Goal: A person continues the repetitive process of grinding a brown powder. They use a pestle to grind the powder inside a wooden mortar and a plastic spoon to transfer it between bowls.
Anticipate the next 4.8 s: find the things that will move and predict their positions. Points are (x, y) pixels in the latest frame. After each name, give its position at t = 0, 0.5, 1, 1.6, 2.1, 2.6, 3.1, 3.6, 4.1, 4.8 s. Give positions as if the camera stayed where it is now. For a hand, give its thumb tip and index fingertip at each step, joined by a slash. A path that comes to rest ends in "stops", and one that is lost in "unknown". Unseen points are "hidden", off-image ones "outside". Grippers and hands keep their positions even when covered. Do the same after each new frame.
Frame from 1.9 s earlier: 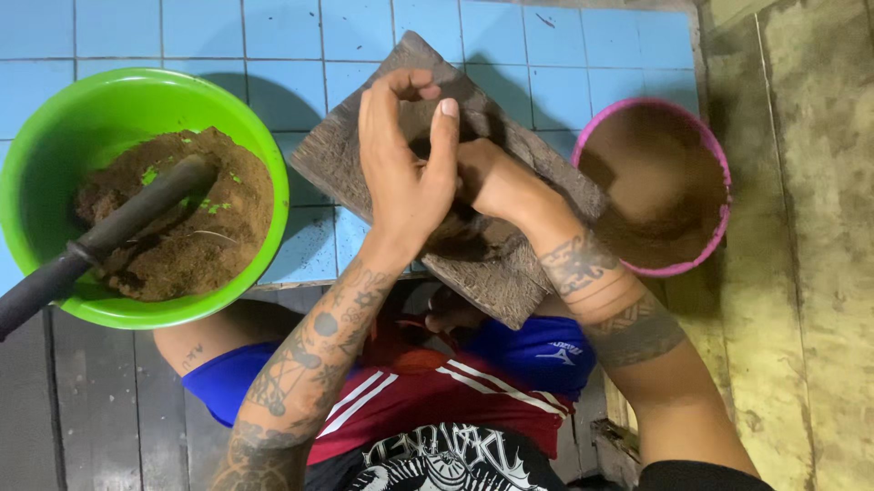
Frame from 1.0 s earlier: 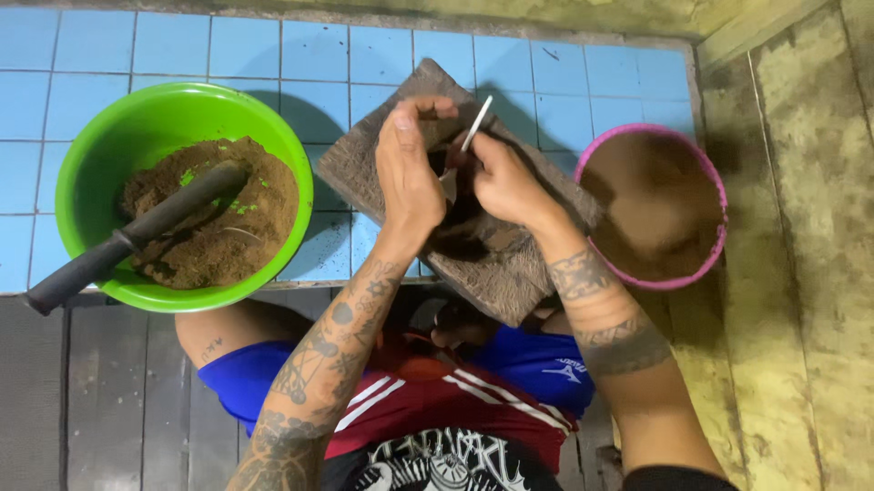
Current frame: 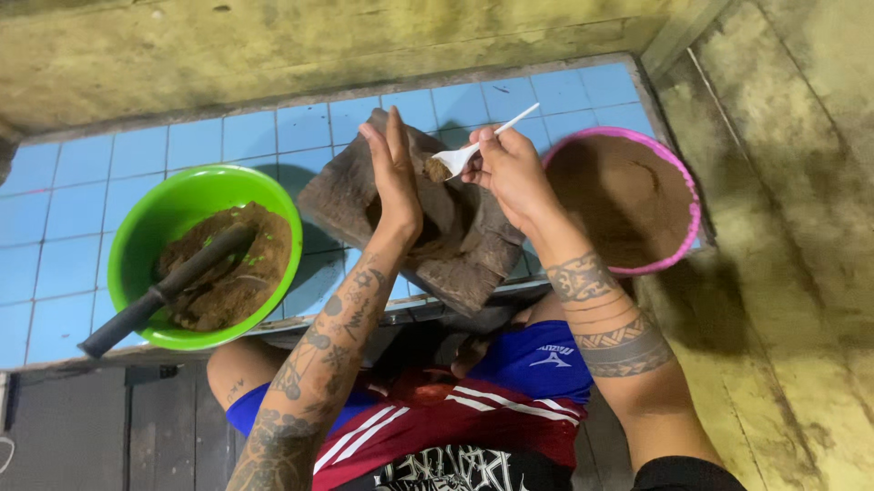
white plastic spoon: (478, 146) (623, 136) (709, 165) (710, 168) (608, 152) (417, 194) (421, 200) (419, 203) (424, 206) (429, 184)
left hand: (358, 133)/(388, 108) (540, 80)/(541, 69) (659, 86)/(639, 88) (607, 95)/(601, 105) (471, 134)/(473, 130) (351, 154)/(363, 146) (359, 150)/(369, 142) (360, 155)/(369, 148) (360, 152)/(372, 148) (336, 150)/(373, 145)
right hand: (486, 130)/(473, 139) (629, 126)/(609, 131) (719, 153)/(698, 157) (707, 163)/(696, 159) (611, 148)/(599, 145) (413, 197)/(412, 204) (426, 194)/(417, 206) (422, 201)/(412, 207) (430, 206)/(431, 218) (426, 186)/(417, 189)

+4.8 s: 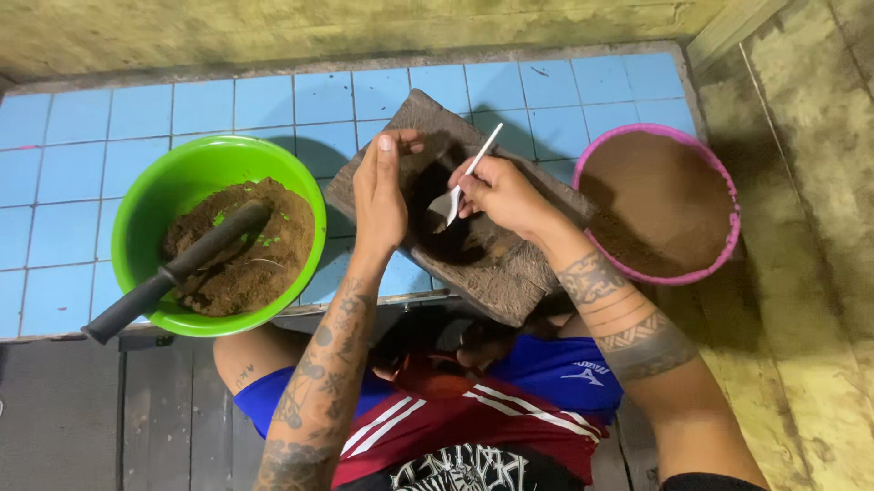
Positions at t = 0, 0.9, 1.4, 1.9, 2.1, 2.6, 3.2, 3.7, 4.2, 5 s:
white plastic spoon: (466, 177) (636, 142) (755, 172) (749, 197) (763, 199) (703, 129) (465, 191) (459, 195) (464, 191) (518, 162)
left hand: (382, 141)/(417, 136) (561, 84)/(581, 63) (717, 86)/(694, 77) (719, 106)/(686, 103) (695, 96)/(680, 96) (483, 100)/(513, 90) (398, 124)/(453, 144) (395, 123)/(445, 140) (399, 128)/(439, 133) (447, 134)/(477, 132)
right hand: (462, 179)/(452, 182) (632, 136)/(616, 137) (753, 164)/(735, 164) (744, 198)/(734, 187) (760, 200)/(747, 189) (701, 122)/(688, 118) (465, 197)/(461, 204) (457, 195)/(458, 205) (464, 185)/(453, 193) (520, 150)/(511, 161)

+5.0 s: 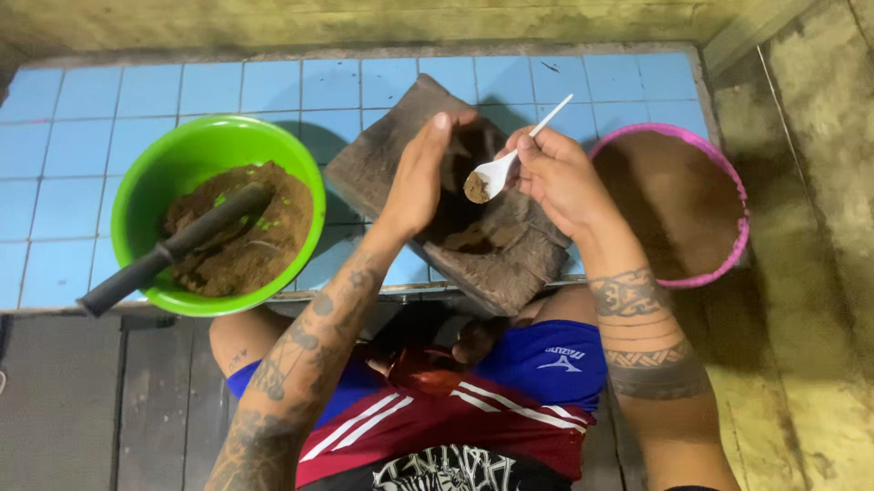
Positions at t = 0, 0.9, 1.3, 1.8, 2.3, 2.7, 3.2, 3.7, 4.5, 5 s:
white plastic spoon: (516, 151) (794, 181) (776, 187) (754, 164) (446, 177) (440, 189) (439, 190) (438, 191) (477, 154) (574, 128)
left hand: (441, 116)/(475, 117) (766, 108)/(715, 120) (772, 116)/(707, 126) (685, 122)/(668, 95) (385, 105)/(427, 103) (369, 105)/(428, 107) (372, 106)/(427, 111) (373, 107)/(426, 109) (386, 109)/(432, 107) (475, 88)/(503, 83)
right hand: (519, 140)/(509, 150) (799, 177)/(786, 176) (763, 183)/(759, 181) (747, 162)/(740, 162) (452, 182)/(435, 190) (443, 201)/(439, 208) (452, 207)/(448, 204) (453, 208)/(445, 206) (473, 153)/(459, 166) (579, 117)/(559, 123)

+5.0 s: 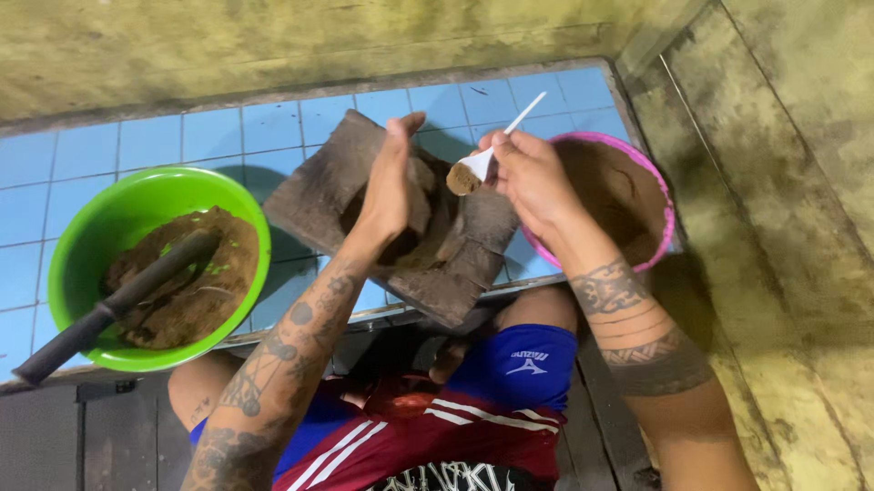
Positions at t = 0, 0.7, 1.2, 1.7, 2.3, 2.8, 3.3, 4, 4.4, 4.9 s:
white plastic spoon: (496, 145) (699, 162) (687, 183) (695, 161) (426, 174) (390, 215) (399, 219) (403, 212) (405, 214) (437, 185)
left hand: (388, 119)/(421, 112) (653, 95)/(620, 95) (643, 104)/(604, 111) (597, 82)/(570, 85) (314, 90)/(355, 81) (274, 100)/(340, 105) (263, 102)/(326, 107) (269, 106)/(334, 115) (285, 113)/(347, 123) (366, 115)/(404, 147)
right hand: (497, 134)/(482, 142) (696, 155)/(680, 154) (674, 179)/(666, 171) (689, 157)/(679, 152) (411, 185)/(412, 179) (399, 227)/(415, 226) (417, 238)/(410, 234) (407, 217)/(409, 229) (403, 226)/(422, 241) (432, 188)/(443, 204)

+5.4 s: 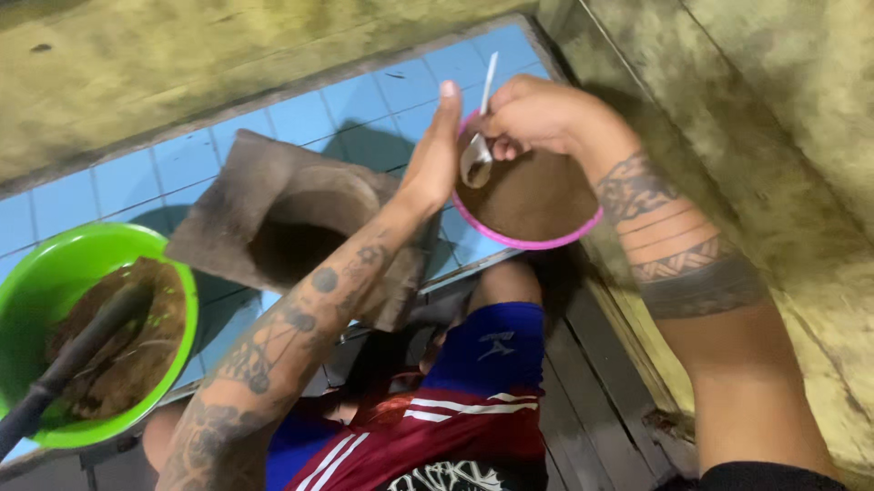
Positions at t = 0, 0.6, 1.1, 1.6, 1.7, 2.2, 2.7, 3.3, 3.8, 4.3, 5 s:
white plastic spoon: (482, 120) (586, 92) (598, 84) (481, 61) (432, 62) (307, 221) (325, 222) (336, 234) (336, 237) (336, 226) (337, 179)
left hand: (446, 85)/(493, 121) (565, 67)/(545, 80) (545, 55)/(530, 71) (387, 90)/(388, 90) (311, 121)/(321, 110) (140, 158)/(187, 148) (135, 160)/(187, 152) (136, 161)/(189, 154) (143, 157)/(191, 154) (149, 160)/(193, 159) (221, 130)/(268, 134)
right hand: (469, 127)/(490, 137) (565, 96)/(568, 97) (583, 85)/(581, 84) (467, 59)/(466, 65) (417, 65)/(419, 65) (320, 220)/(325, 227) (338, 241)/(344, 240) (354, 244)/(351, 249) (346, 247)/(354, 246) (336, 233)/(343, 245) (329, 186)/(338, 199)

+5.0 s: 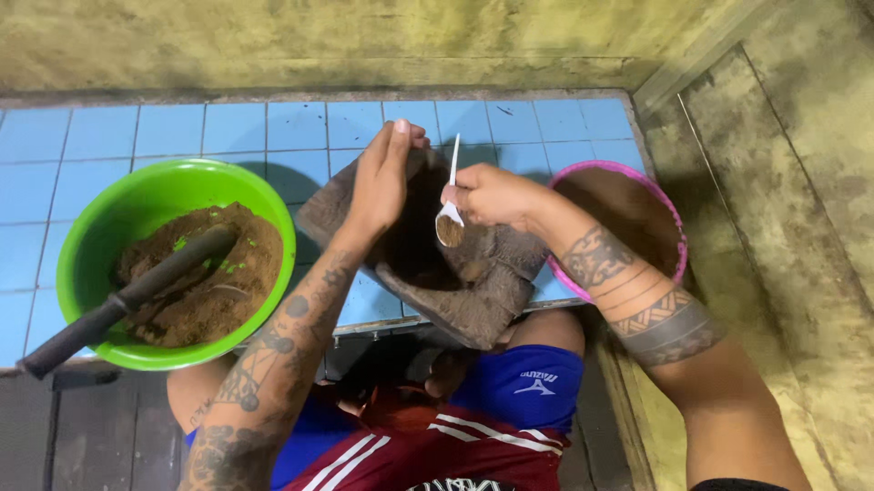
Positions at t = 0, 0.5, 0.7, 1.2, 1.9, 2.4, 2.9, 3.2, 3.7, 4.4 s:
white plastic spoon: (452, 188) (569, 158) (621, 163) (687, 187) (695, 198) (602, 182) (421, 228) (431, 229) (428, 236) (415, 231)
left hand: (400, 119)/(424, 133) (533, 117)/(536, 117) (586, 121)/(572, 119) (686, 142)/(661, 144) (653, 130)/(634, 147) (433, 155)/(454, 172) (358, 218)/(381, 177) (367, 219)/(385, 171) (374, 224)/(385, 173) (389, 230)/(380, 169)
right hand: (444, 193)/(445, 206) (560, 158)/(557, 169) (614, 157)/(617, 175) (675, 183)/(667, 194) (683, 200)/(675, 194) (592, 181)/(587, 175) (418, 229)/(419, 235) (429, 239)/(436, 249) (433, 246)/(443, 255) (418, 249)/(435, 252)

